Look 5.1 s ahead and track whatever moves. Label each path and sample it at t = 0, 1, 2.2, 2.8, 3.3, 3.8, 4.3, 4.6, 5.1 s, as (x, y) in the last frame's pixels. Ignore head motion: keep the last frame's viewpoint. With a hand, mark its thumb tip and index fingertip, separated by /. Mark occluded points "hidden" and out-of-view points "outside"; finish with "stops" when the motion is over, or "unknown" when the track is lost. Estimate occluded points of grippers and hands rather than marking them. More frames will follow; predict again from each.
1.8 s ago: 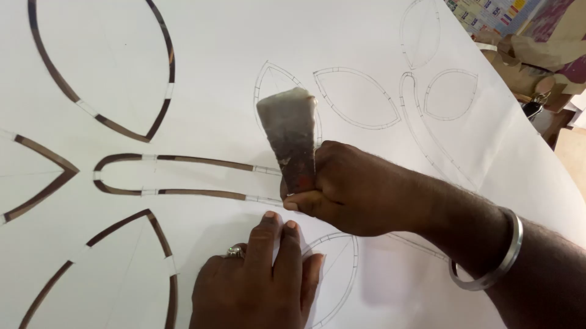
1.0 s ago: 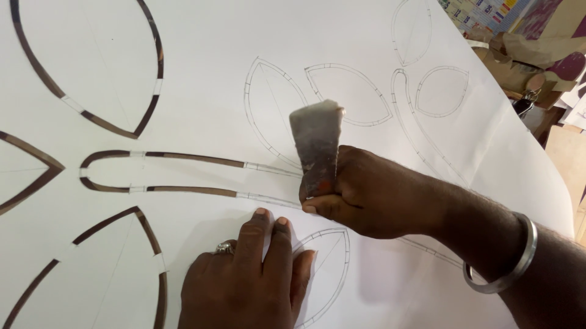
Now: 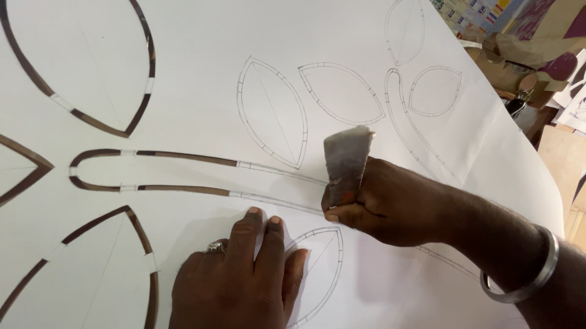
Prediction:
flat metal cutting knife: (345, 174) (295, 125) (260, 131) (289, 140) (308, 146) (333, 155) (346, 156) (363, 152) (380, 170)
thin white paper strip: hidden hidden hidden hidden hidden hidden (277, 203) (277, 203) (276, 216)
left hand: (299, 253)/(275, 224) (300, 254)/(271, 225) (293, 251)/(265, 225) (293, 251)/(264, 225) (291, 252)/(265, 223) (289, 252)/(265, 221) (291, 251)/(263, 224) (293, 257)/(271, 213) (291, 261)/(272, 211)
right hand: (330, 217)/(335, 217) (243, 184)/(248, 184) (247, 188)/(267, 196) (277, 192)/(287, 200) (294, 195)/(328, 204) (312, 203)/(322, 208) (322, 204)/(340, 207) (321, 202)/(323, 204) (318, 213)/(316, 208)

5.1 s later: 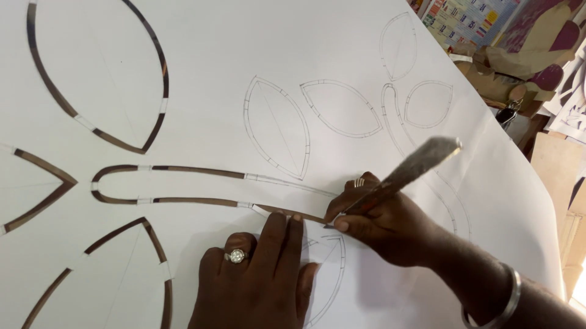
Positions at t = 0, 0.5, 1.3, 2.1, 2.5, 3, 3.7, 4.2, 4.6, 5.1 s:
flat metal cutting knife: (392, 185) (420, 189) (446, 203) (299, 115) (294, 116) (258, 118) (258, 115) (274, 113) (282, 113) (301, 118)
left hand: (310, 272)/(291, 225) (301, 277)/(288, 252) (308, 274)/(281, 224) (312, 269)/(288, 216) (311, 271)/(288, 219) (312, 264)/(291, 215) (309, 263)/(287, 213) (308, 261)/(287, 209) stops
right hand: (334, 226)/(330, 220) (350, 215)/(343, 208) (371, 205)/(362, 205) (258, 172)/(262, 174) (256, 173)/(260, 177) (246, 175)/(256, 177) (255, 175)/(270, 176) (269, 172)/(287, 178) (277, 173)/(295, 179) (294, 175)/(314, 183)

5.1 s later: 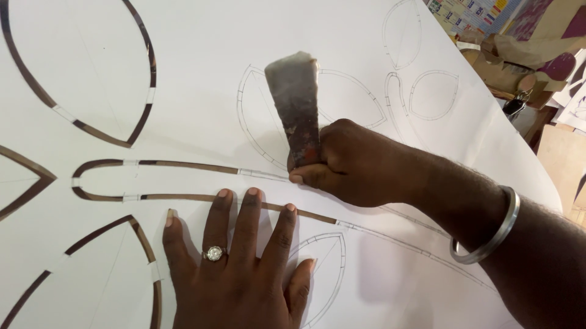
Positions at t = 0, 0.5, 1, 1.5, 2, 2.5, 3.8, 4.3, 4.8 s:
flat metal cutting knife: (299, 116) (319, 124) (341, 132) (352, 135) (298, 101) (273, 97) (283, 96) (301, 104) (316, 112)
right hand: (292, 176)/(314, 184) (308, 181)/(334, 186) (325, 185)/(342, 192) (337, 189)/(349, 192) (255, 163)/(261, 166) (245, 160)/(257, 165) (270, 159)/(281, 165) (286, 164)/(315, 174) (298, 168)/(330, 177)

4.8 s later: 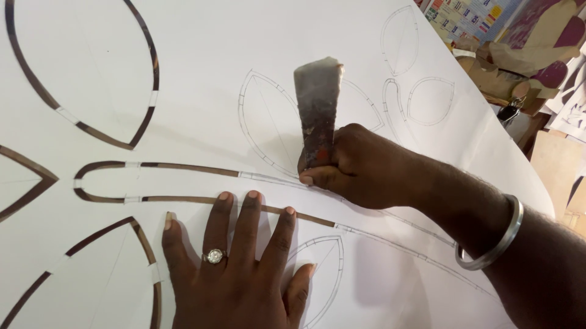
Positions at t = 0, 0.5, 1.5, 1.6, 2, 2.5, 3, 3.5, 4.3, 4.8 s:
flat metal cutting knife: (318, 120) (338, 130) (367, 135) (371, 138) (385, 156) (397, 169) (441, 165) (440, 170) (300, 135) (267, 124)
thin white paper strip: hidden (294, 186) (294, 186) (294, 186) hidden hidden hidden (311, 200) hidden hidden
left hand: (310, 270)/(285, 214) (308, 272)/(284, 218) (308, 265)/(284, 209) (311, 255)/(285, 202) (321, 230)/(307, 193) (327, 225)/(326, 210) (321, 207)/(332, 202) (299, 209)/(297, 206) (284, 267)/(265, 219) (285, 264)/(265, 218)
right hand: (301, 176)/(332, 184) (323, 184)/(343, 189) (336, 189)/(339, 193) (335, 189)/(338, 192) (342, 201)/(338, 201) (346, 211)/(341, 208) (368, 181)/(357, 181) (366, 186)/(356, 184) (262, 184)/(264, 182) (246, 175)/(260, 180)

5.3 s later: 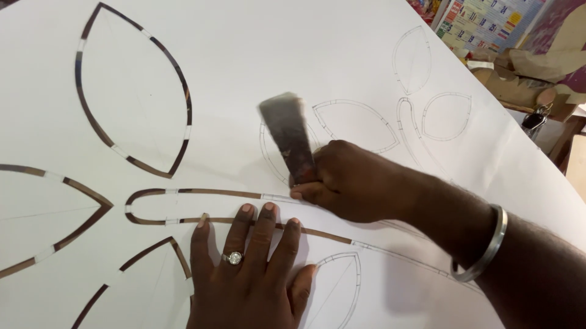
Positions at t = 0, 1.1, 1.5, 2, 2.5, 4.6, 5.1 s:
flat metal cutting knife: (294, 145) (364, 155) (386, 155) (394, 170) (432, 157) (454, 253) (428, 272)
left hand: (309, 269)/(288, 225) (313, 269)/(293, 219) (323, 264)/(305, 218) (309, 235)/(316, 198) (316, 215)/(335, 209) unknown
right hand: (294, 193)/(308, 197) (344, 199)/(351, 207) (339, 201)/(341, 204) (340, 208)/(341, 209) (370, 177)/(360, 185) (376, 254)/(369, 243) (352, 268)/(349, 258)

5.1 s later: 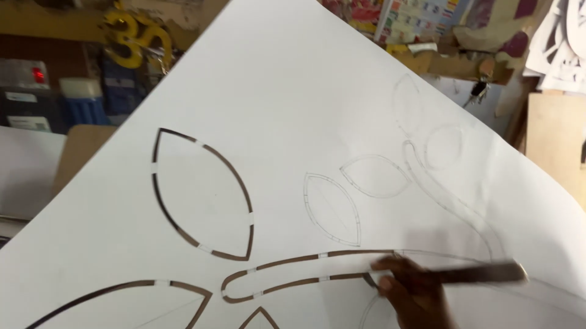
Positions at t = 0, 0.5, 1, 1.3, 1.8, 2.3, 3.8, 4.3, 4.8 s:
flat metal cutting knife: (449, 274) (367, 187) (371, 194) (368, 191) (342, 181) (322, 194) (312, 179) (428, 253) (410, 241)
right hand: (383, 277)/(378, 267) (320, 207)/(318, 212) (324, 220)/(321, 222) (323, 216)/(320, 218) (311, 228)/(314, 222) (305, 236)/(310, 228) (308, 219)/(322, 220) (366, 255)/(362, 259) (353, 245)/(351, 253)

